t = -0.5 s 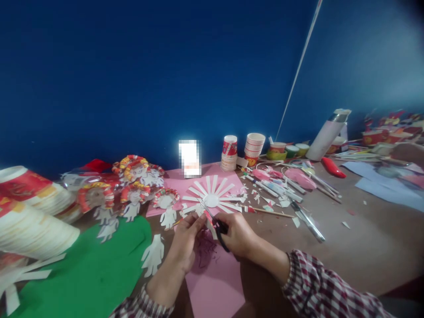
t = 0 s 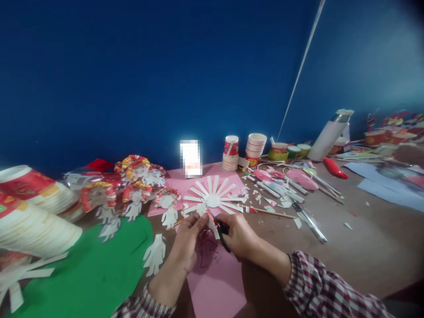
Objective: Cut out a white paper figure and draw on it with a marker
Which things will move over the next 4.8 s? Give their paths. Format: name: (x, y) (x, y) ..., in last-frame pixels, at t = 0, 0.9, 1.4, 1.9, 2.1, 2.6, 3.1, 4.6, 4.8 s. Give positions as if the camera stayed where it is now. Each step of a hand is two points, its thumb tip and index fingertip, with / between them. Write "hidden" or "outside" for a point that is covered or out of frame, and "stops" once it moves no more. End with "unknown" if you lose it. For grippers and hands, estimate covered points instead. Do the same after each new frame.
black-handled scissors: (219, 228) (222, 229) (224, 226) (225, 226) (225, 226) (229, 210) (227, 210) (215, 232) (214, 227)
white paper figure cutout: (211, 223) (211, 220) (213, 223) (214, 223) (214, 223) (209, 226) (209, 228) (193, 216) (200, 221)
left hand: (211, 215)/(206, 217) (208, 213)/(205, 217) (210, 215)/(210, 219) (210, 216)/(209, 221) (210, 216)/(209, 220) (208, 216)/(209, 217) (210, 217)/(212, 219) (192, 208)/(193, 211) (198, 211)/(198, 214)
right hand: (217, 232)/(217, 235) (217, 232)/(216, 235) (216, 231)/(214, 232) (215, 233)/(214, 234) (216, 232)/(212, 232) (217, 218)/(217, 208) (214, 220)/(216, 210) (204, 244)/(211, 243) (205, 239)/(213, 240)

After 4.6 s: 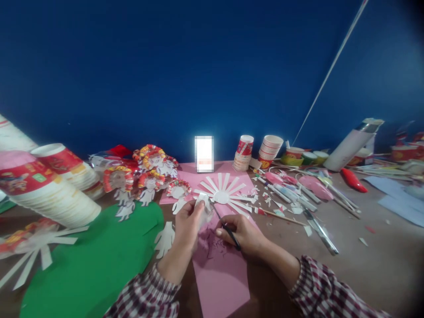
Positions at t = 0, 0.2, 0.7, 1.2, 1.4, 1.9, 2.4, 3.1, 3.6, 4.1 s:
white paper figure cutout: (204, 208) (210, 214) (212, 218) (212, 218) (212, 217) (213, 216) (213, 216) (212, 217) (211, 217) (209, 218)
left hand: (204, 201)/(204, 204) (210, 204)/(209, 207) (216, 208)/(214, 211) (216, 208)/(214, 212) (216, 208)/(213, 214) (216, 207)/(214, 211) stops
right hand: (214, 236)/(220, 236) (215, 231)/(221, 234) (215, 228)/(226, 232) (216, 229)/(228, 231) (216, 228)/(227, 231) (215, 229)/(228, 231) (216, 227)/(228, 231) (216, 227)/(228, 231) (217, 227)/(227, 232) (218, 229)/(224, 233)

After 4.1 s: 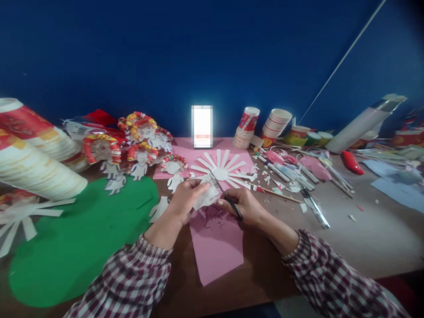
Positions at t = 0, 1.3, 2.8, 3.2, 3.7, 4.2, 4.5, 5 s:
black-handled scissors: (225, 196) (226, 201) (225, 200) (226, 197) (230, 187) (226, 192) (224, 195) (224, 196)
white paper figure cutout: (207, 193) (203, 197) (202, 196) (204, 193) (210, 177) (204, 178) (200, 176) (200, 176)
left hand: (213, 183)/(210, 187) (211, 190)/(210, 190) (210, 190)/(210, 190) (210, 184)/(208, 186) (214, 185)/(211, 184) (208, 181)/(202, 184) (204, 178)/(196, 182) (206, 178)/(198, 181)
right hand: (216, 205)/(222, 208) (217, 212)/(223, 212) (216, 209)/(224, 212) (215, 206)/(226, 210) (218, 193)/(228, 199) unknown

